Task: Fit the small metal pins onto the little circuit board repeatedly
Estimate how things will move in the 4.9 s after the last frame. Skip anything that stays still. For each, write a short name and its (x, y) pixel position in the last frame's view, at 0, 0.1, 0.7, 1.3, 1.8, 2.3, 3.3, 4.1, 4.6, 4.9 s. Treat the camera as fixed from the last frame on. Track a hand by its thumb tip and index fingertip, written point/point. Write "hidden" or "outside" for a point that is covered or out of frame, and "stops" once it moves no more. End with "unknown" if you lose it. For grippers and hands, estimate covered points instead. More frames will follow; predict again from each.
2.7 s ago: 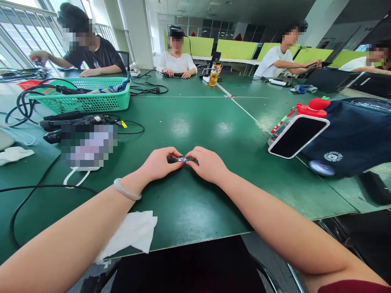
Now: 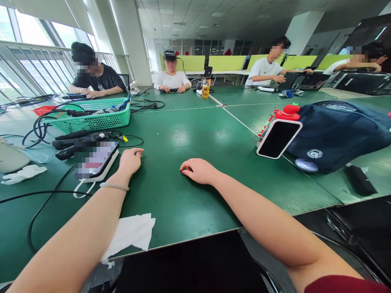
small metal pin: hidden hidden (177, 180) (177, 180) (177, 180) (177, 180) (177, 180) (177, 177) (178, 176) (178, 171)
right hand: (183, 172)/(181, 173) (184, 173)/(181, 173) (179, 178)/(179, 169) (179, 177)/(181, 179) (181, 166)/(180, 165) (181, 165)/(183, 164) (179, 168)/(180, 171) (180, 175)/(181, 178) (183, 172)/(182, 175) (181, 168)/(183, 170)

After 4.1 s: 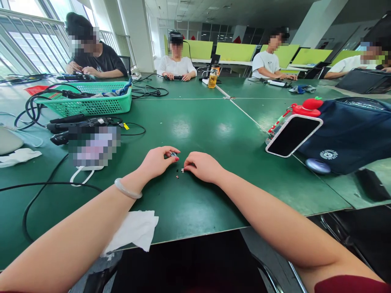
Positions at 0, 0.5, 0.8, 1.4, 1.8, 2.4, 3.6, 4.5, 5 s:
small blue circuit board: (174, 155) (177, 156) (176, 156) (177, 159) stops
small metal pin: (183, 170) (184, 169) (185, 164) (193, 166) (190, 167) hidden hidden hidden hidden
left hand: (178, 157)/(178, 154) (177, 160)/(179, 155) (178, 160)/(179, 155) (179, 162)/(179, 157) (179, 164)/(177, 159) (182, 168)/(182, 162) (179, 164)/(178, 159) (183, 167)/(180, 161) (184, 166)/(181, 162)
right hand: (185, 168)/(186, 171) (188, 165)/(187, 169) (187, 161)/(189, 163) (194, 159)/(196, 162) (192, 166)/(193, 168) (184, 163)/(185, 165) (183, 166)/(183, 169) (185, 160)/(183, 162) (185, 160)/(182, 163)

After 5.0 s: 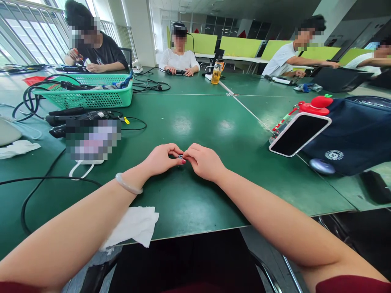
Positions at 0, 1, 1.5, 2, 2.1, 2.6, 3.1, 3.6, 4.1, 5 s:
left hand: (185, 163)/(182, 158) (185, 163)/(181, 157) (185, 160)/(181, 157) (185, 159)/(182, 155) (185, 159)/(181, 154) (184, 159)/(181, 153) (182, 161)/(181, 154) (183, 162)/(182, 156) (185, 162)/(183, 156) (183, 155)/(179, 150)
right hand: (187, 157)/(183, 160) (187, 156)/(183, 159) (189, 155)/(180, 155) (191, 154)/(180, 151) (191, 153)/(181, 150) (192, 152)/(184, 150) (190, 159)/(191, 162) (189, 151)/(188, 156) (187, 154)/(183, 157) (186, 155)/(186, 159)

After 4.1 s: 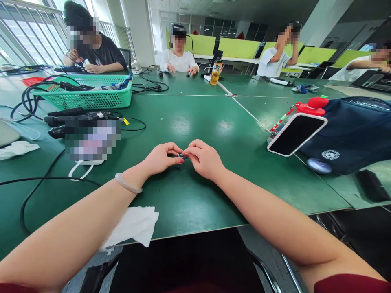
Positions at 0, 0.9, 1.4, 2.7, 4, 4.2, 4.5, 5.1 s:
right hand: (187, 153)/(182, 156) (186, 154)/(186, 158) (187, 148)/(187, 151) (192, 154)/(193, 157) (188, 154)/(187, 157) (189, 154)/(187, 157) (188, 158)/(189, 154) (185, 158)/(187, 156)

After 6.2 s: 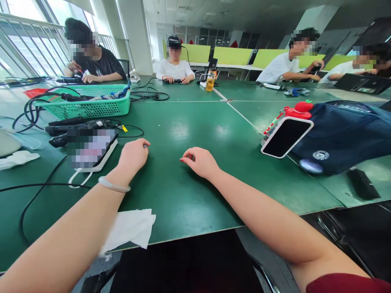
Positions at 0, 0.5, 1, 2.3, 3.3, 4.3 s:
left hand: (147, 149)/(149, 147) (131, 149)/(130, 148) (153, 148)/(154, 145) (177, 156)/(180, 152) (182, 162)/(184, 151) (177, 160)/(179, 155)
right hand: (181, 159)/(185, 161) (187, 155)/(188, 162) (185, 156)/(188, 163) (189, 155)/(183, 156) (181, 157)/(183, 161) (186, 157)/(188, 160)

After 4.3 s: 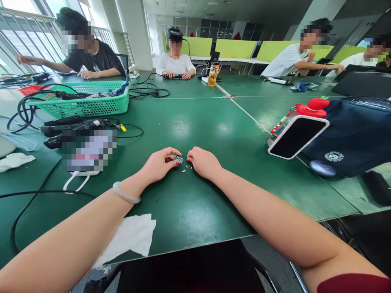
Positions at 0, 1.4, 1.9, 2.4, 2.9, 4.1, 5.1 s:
left hand: (179, 162)/(180, 157) (178, 165)/(177, 160) (182, 170)/(178, 164) (179, 162)/(175, 156) (178, 164)/(174, 158) (181, 161)/(176, 155) (183, 165)/(179, 159)
right hand: (188, 158)/(189, 161) (182, 167)/(185, 171) (182, 161)/(183, 164) (182, 164)/(180, 164) (183, 164)/(181, 167) (189, 160)/(186, 160) (188, 168)/(190, 171)

